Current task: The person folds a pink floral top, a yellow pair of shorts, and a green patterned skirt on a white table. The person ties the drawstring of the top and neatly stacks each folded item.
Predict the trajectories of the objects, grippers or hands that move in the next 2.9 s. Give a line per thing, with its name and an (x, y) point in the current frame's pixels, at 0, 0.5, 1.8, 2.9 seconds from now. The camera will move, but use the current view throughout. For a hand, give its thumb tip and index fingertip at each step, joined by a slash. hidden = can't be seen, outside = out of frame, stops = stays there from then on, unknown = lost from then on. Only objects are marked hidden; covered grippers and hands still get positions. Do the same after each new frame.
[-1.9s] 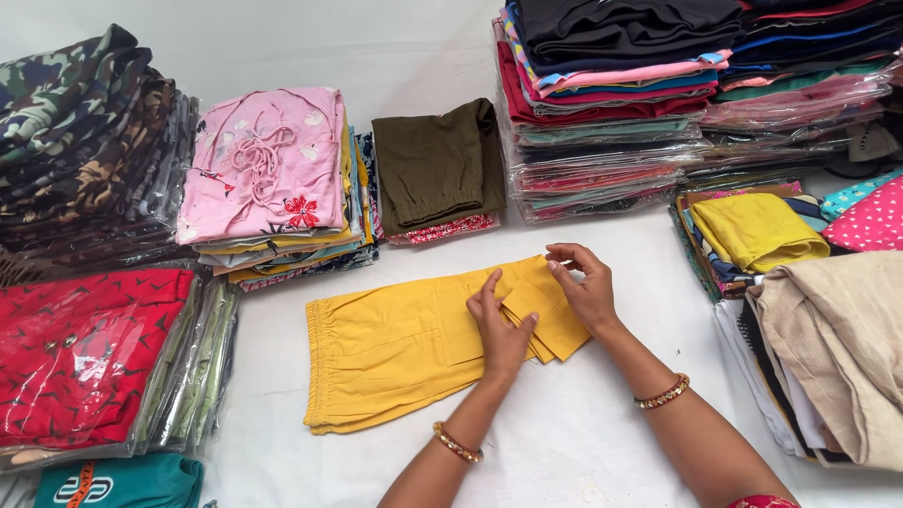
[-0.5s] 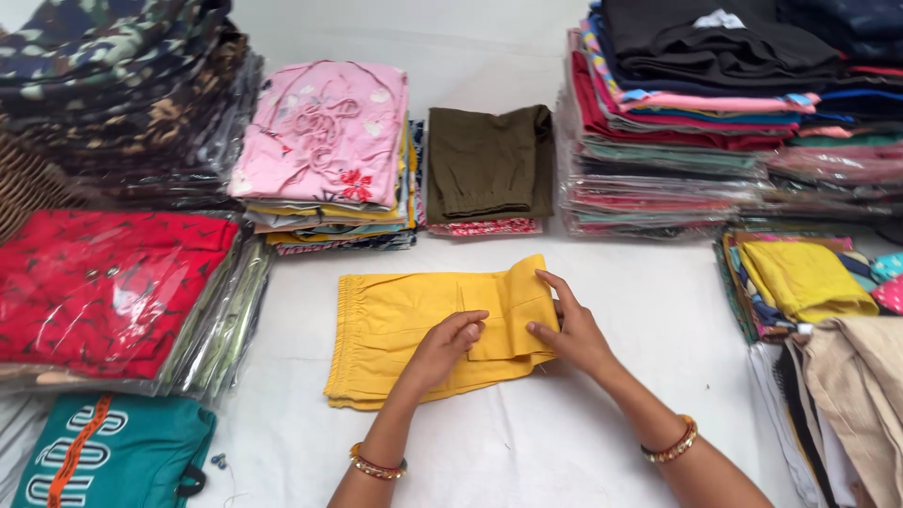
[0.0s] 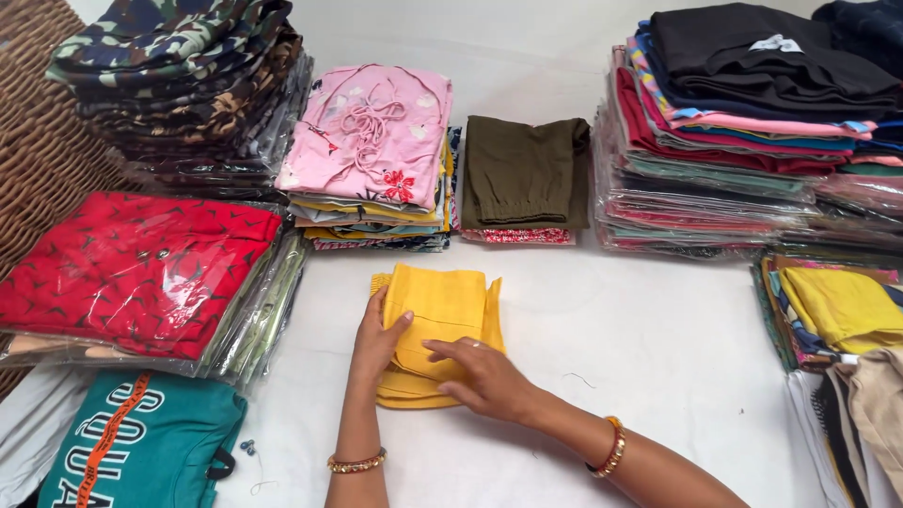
yellow shorts: (439, 332) (416, 339) (424, 331) outside
left hand: (405, 308)/(391, 286) (372, 342)/(357, 299) (389, 305)/(391, 297) outside
right hand: (445, 388)/(429, 340) (473, 387)/(463, 339) (464, 321)/(473, 284) outside

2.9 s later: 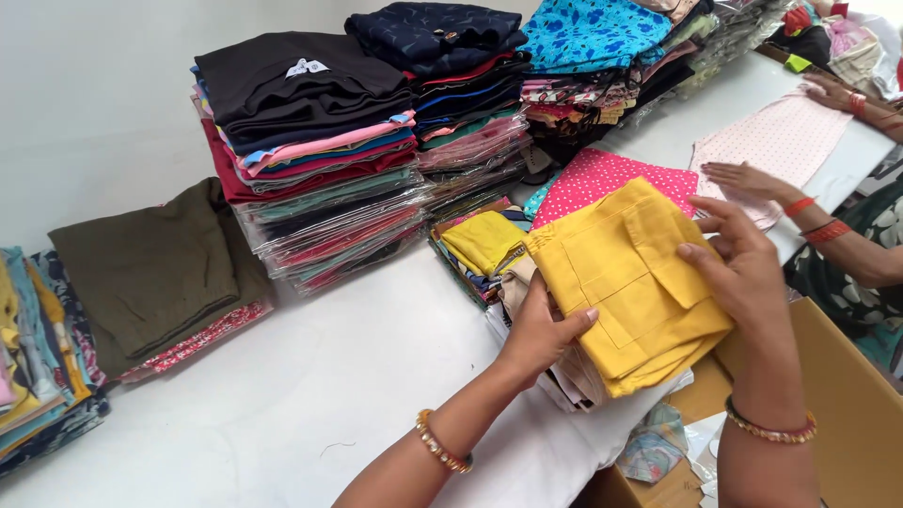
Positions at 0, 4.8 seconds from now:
right hand: (679, 247)/(693, 202) outside

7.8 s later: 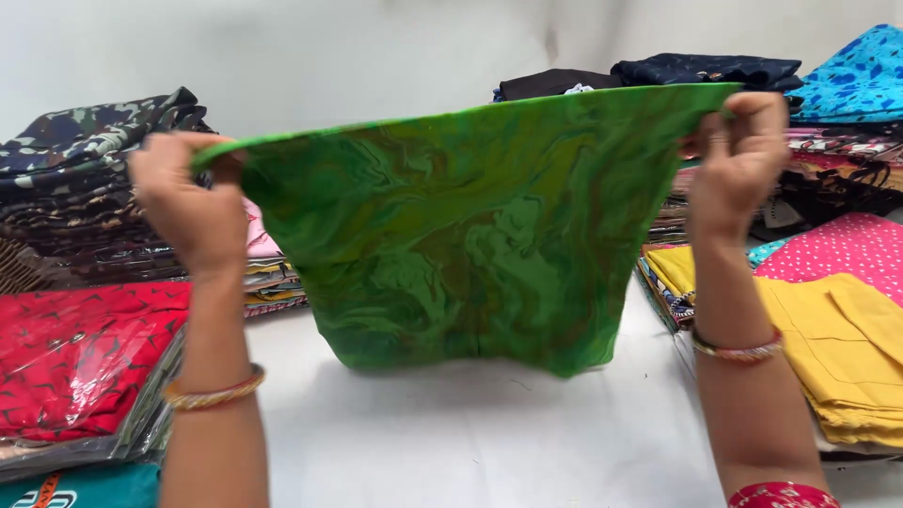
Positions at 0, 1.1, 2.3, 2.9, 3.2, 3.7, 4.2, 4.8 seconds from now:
green patterned skirt: (473, 233) (499, 406) (475, 318) (437, 273) (482, 376) (489, 399) stops
left hand: (232, 162)/(224, 158) (359, 448)/(347, 405) (282, 294)/(284, 265) (262, 312)/(268, 298) (325, 470)/(338, 453) (348, 348)/(337, 331) (370, 321)/(345, 286) (353, 329)/(342, 305)
right hand: (709, 115)/(721, 118) (648, 386)/(652, 352) (625, 235)/(610, 220) (637, 291)/(618, 276) (653, 413)/(634, 394) (592, 363)/(574, 326) (566, 329)/(566, 292) (565, 313)/(571, 304)

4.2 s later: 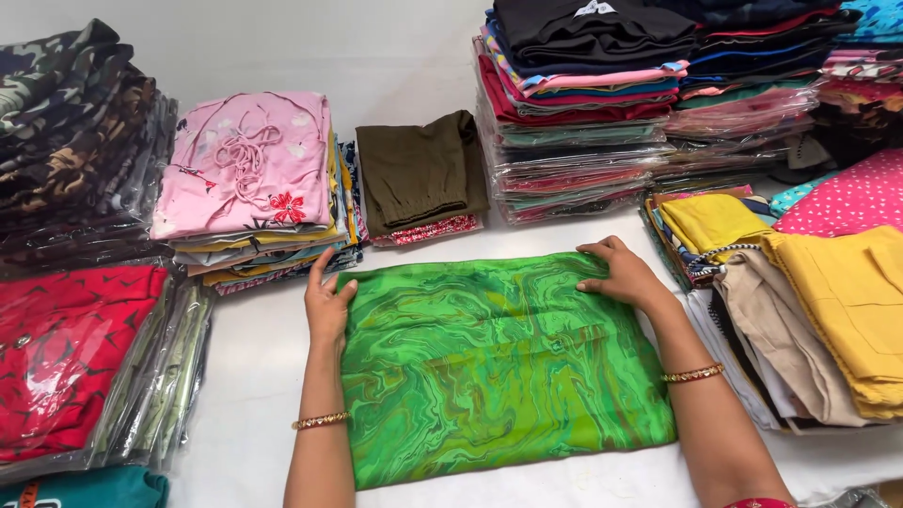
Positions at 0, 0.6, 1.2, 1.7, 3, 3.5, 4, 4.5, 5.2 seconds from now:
green patterned skirt: (497, 367) (491, 367) (473, 361) (485, 349) (485, 354) (484, 358) (485, 377) (484, 394) (492, 387)
left hand: (364, 287)/(333, 250) (346, 295)/(331, 270) (344, 316)/(331, 293) (348, 392)/(347, 363) (340, 303)/(314, 278) (356, 310)/(332, 269) (333, 333)/(321, 290) (332, 445)/(366, 399) (477, 406)/(475, 357)
right hand: (577, 289)/(577, 249) (575, 271)/(581, 261) (571, 331)/(565, 295) (607, 336)/(612, 314) (559, 267)/(557, 225) (558, 273)/(547, 234) (595, 278)/(582, 230) (658, 367)/(626, 358) (497, 411)/(476, 351)

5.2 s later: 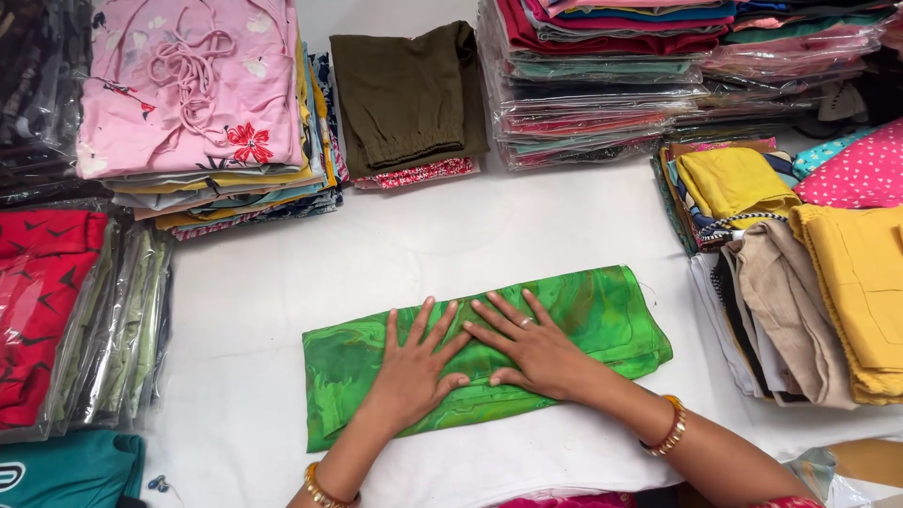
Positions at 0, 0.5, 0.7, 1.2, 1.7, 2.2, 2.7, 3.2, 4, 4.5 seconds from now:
green patterned skirt: (483, 356) (477, 359) (471, 358) (475, 360) (462, 294) (464, 298) (462, 302) (459, 304) (463, 305) (470, 307)
left hand: (467, 376)/(465, 324) (366, 383)/(349, 339) (344, 378)/(296, 346) (362, 386)/(324, 357) (325, 324)/(299, 281) (353, 355)/(362, 332) (337, 356)/(343, 351) (331, 367)/(337, 362) (371, 357)/(362, 340) (450, 349)/(473, 339)
right hand: (488, 382)/(468, 320) (606, 319)/(609, 276) (606, 320)/(619, 272) (602, 341)/(625, 281) (606, 266)/(616, 220) (580, 302)/(567, 277) (600, 292)/(599, 284) (605, 321)/(592, 288) (594, 293)/(611, 255) (600, 299)/(610, 239)

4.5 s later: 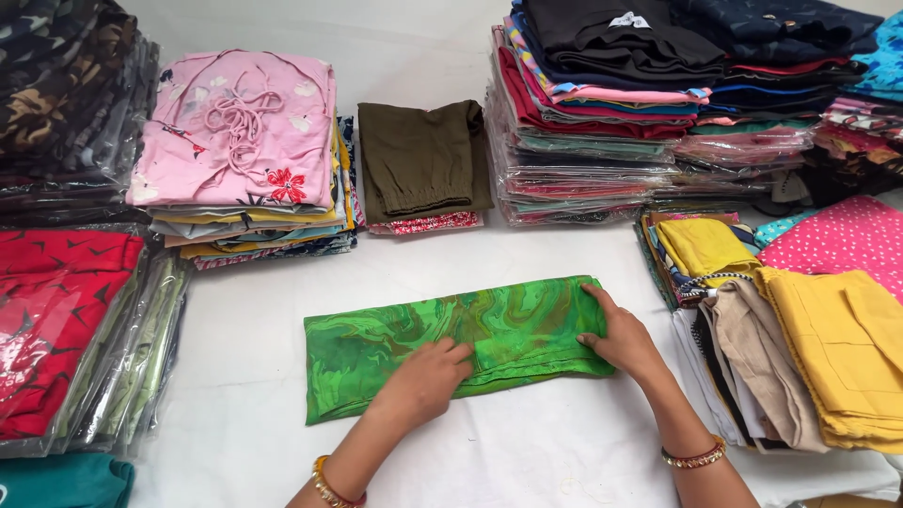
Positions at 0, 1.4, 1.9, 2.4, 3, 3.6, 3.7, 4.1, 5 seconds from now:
green patterned skirt: (459, 343) (409, 348) (410, 348) (408, 346) (408, 345) (453, 340) (472, 336) (473, 331) (470, 328)
left hand: (438, 381)/(460, 373) (431, 343)/(398, 282) (327, 328)/(296, 289) (327, 384)/(312, 390) (325, 371)/(280, 353) (425, 343)/(394, 296) (457, 337)/(432, 286) (492, 332)/(481, 289) (494, 359)/(507, 341)
right hand: (579, 341)/(588, 285) (442, 385)/(426, 324) (429, 385)/(415, 331) (425, 389)/(408, 336) (430, 387)/(411, 338) (441, 390)/(422, 342) (445, 390)/(435, 346) (506, 411)/(490, 370) (489, 330)/(483, 284)

